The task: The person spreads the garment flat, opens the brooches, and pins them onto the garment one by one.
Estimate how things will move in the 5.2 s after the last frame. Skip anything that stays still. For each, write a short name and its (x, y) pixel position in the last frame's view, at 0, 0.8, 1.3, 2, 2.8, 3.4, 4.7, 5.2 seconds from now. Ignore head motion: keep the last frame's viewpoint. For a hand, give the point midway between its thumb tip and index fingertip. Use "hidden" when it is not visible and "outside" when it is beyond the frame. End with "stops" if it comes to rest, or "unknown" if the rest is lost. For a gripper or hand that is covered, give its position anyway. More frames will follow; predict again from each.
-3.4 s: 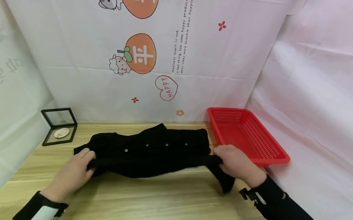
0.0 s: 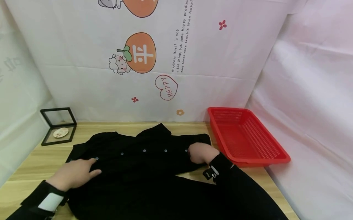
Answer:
black button-up shirt: (141, 173) (143, 170) (145, 176) (144, 176) (145, 175) (146, 176) (148, 178) (148, 179)
left hand: (103, 166) (110, 146) (101, 172) (107, 155) (92, 145) (114, 160) (103, 148) (95, 150)

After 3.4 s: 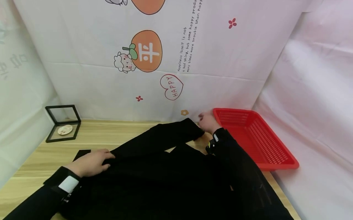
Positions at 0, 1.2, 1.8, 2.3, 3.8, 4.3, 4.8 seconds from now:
left hand: (117, 160) (107, 148) (99, 149) (100, 134) (108, 125) (122, 147) (121, 150)
right hand: (200, 123) (217, 115) (219, 121) unknown

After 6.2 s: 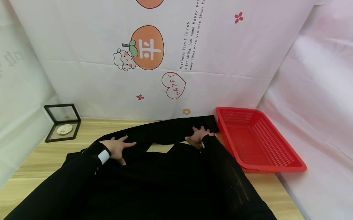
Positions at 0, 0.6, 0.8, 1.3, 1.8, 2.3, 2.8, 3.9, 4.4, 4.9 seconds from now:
black button-up shirt: (152, 176) (151, 177) (152, 176) (152, 176) (152, 173) (151, 170) (150, 169) (144, 168) (140, 171) (132, 169)
left hand: (134, 154) (130, 155) (131, 145) (127, 143) (127, 140) (129, 133) (130, 130) (101, 190) (101, 208) (85, 212)
right hand: (193, 132) (194, 131) (191, 130) (197, 133) (200, 131) (200, 128) (200, 123) (198, 204) outside (212, 186)

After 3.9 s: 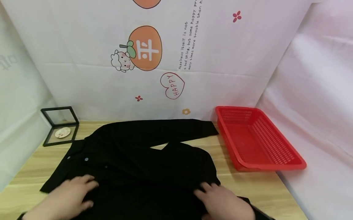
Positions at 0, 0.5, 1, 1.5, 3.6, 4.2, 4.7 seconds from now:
black button-up shirt: (143, 170) (140, 174) (132, 172) (125, 174) (130, 177) stops
left hand: (100, 194) (100, 213) (84, 217) (170, 186) (170, 199) (174, 204) (172, 194)
right hand: (199, 206) outside (214, 187) (194, 173) unknown

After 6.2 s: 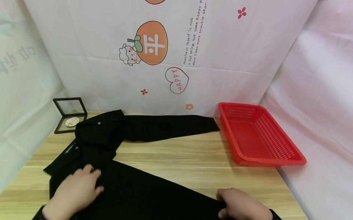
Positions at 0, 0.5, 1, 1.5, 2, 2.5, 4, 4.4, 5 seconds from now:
black button-up shirt: (108, 166) (106, 170) (104, 170) (103, 170) (102, 164) (137, 159) (143, 167) (143, 165) (146, 164)
left hand: (106, 182) outside unknown
right hand: (222, 210) (231, 200) (234, 206) (232, 202) (232, 202) (231, 202) (201, 133) unknown

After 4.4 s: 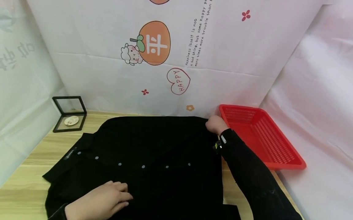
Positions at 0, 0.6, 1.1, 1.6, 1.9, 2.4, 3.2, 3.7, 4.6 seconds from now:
left hand: (134, 206) (137, 197) (110, 153) (108, 146) (109, 143) (130, 197) (128, 178) (104, 187) unknown

